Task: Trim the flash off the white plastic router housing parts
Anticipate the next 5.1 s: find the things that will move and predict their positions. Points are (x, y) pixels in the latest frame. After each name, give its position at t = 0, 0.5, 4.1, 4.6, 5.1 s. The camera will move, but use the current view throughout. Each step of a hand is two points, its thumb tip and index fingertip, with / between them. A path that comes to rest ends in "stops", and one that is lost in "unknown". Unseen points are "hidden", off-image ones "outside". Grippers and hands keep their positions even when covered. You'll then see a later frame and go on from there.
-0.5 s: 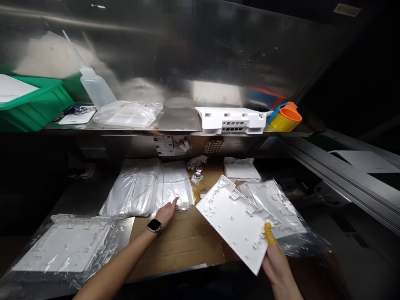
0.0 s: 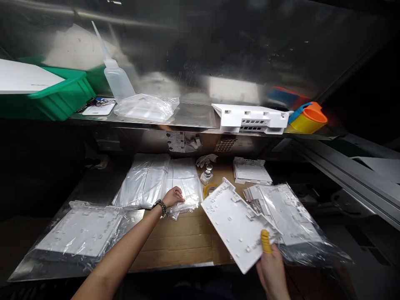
white plastic router housing: (238, 223) (205, 217) hidden hidden (85, 239)
white plastic router housing: hidden hidden outside (295, 212) (269, 227)
right hand: (259, 231)/(251, 227) (214, 223)/(213, 224) outside (356, 226)/(355, 213) (306, 222)/(306, 207)

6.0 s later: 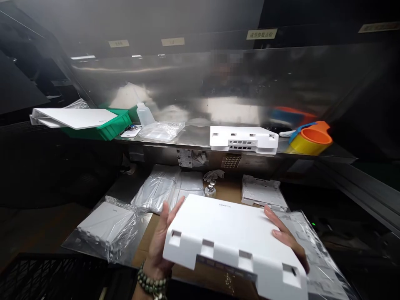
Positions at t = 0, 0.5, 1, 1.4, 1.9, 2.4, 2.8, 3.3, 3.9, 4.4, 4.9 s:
white plastic router housing: (233, 242) (214, 218) (212, 221) (210, 228) (214, 227) (157, 224) (164, 221) (173, 215) (173, 220) (178, 230) (186, 229)
small white wiping pad: (217, 211) (217, 211) (217, 211) (217, 211) (217, 211) (216, 211) (208, 197) (187, 224) (202, 200) (234, 178) (251, 199)
left hand: (164, 204)/(188, 196) (154, 214)/(186, 210) (170, 210)/(181, 203) (184, 227)/(185, 224) (185, 233)/(189, 230) (151, 234)/(148, 229) (159, 237)/(160, 227) (168, 241)/(179, 225) (167, 245)/(179, 232) (167, 249)/(170, 241) (168, 244)/(171, 239)

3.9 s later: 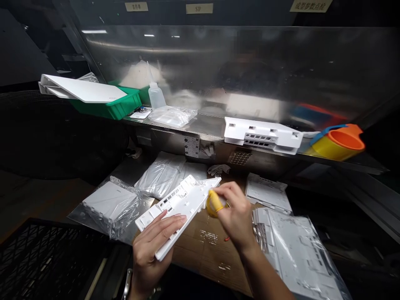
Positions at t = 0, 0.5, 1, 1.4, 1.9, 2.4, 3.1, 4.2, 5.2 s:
white plastic router housing: (179, 208) (184, 219) (195, 220) (199, 216) (194, 210) (179, 202) (180, 204) (169, 234) (183, 222)
small white wiping pad: (209, 192) (244, 174) (261, 198) (254, 199) (247, 209) (168, 243) (229, 211) (220, 188) (200, 209)
left hand: (171, 232)/(186, 221) (172, 236)/(176, 229) (175, 232)/(178, 228) (176, 233)/(179, 226) (145, 187)/(174, 182) (170, 198)/(169, 180) (150, 211)/(157, 186) (131, 246)/(129, 235) (184, 242)/(188, 210)
right hand: (212, 198)/(208, 197) (246, 177)/(246, 176) (268, 190)/(250, 194) (259, 192)/(246, 200) (248, 200)/(240, 208) (181, 249)/(172, 242) (231, 221)/(229, 216) (230, 194)/(222, 189) (207, 215)/(201, 209)

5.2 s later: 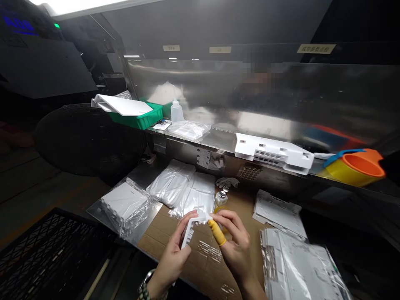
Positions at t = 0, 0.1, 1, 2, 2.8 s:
white plastic router housing: (191, 228) (188, 240) (184, 238) (259, 271) (207, 225)
small white wiping pad: (208, 218) (205, 215) hidden (222, 217) (222, 217)
left hand: (191, 249)/(197, 217) (189, 250)/(191, 214) (145, 215)/(172, 209) (196, 208)/(196, 206) (192, 196)/(197, 189)
right hand: (215, 224)/(209, 218) (213, 221)/(209, 214) (225, 223)/(220, 223) (295, 296)/(291, 287) (214, 235)/(217, 232)

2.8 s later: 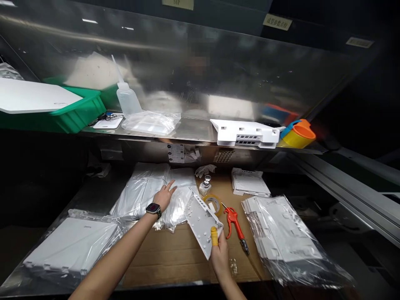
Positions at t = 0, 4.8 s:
white plastic router housing: (202, 223) (93, 256)
left hand: (176, 198)/(179, 189) outside/(185, 235)
right hand: (214, 230)/(213, 223) (271, 232)/(269, 219)

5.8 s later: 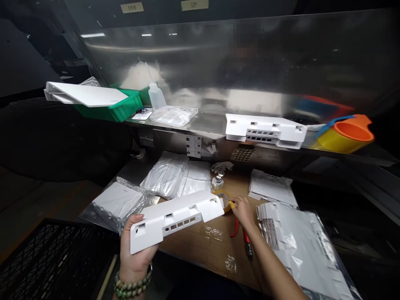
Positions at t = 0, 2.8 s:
right hand: (227, 199)/(227, 200) (223, 216)/(225, 203)

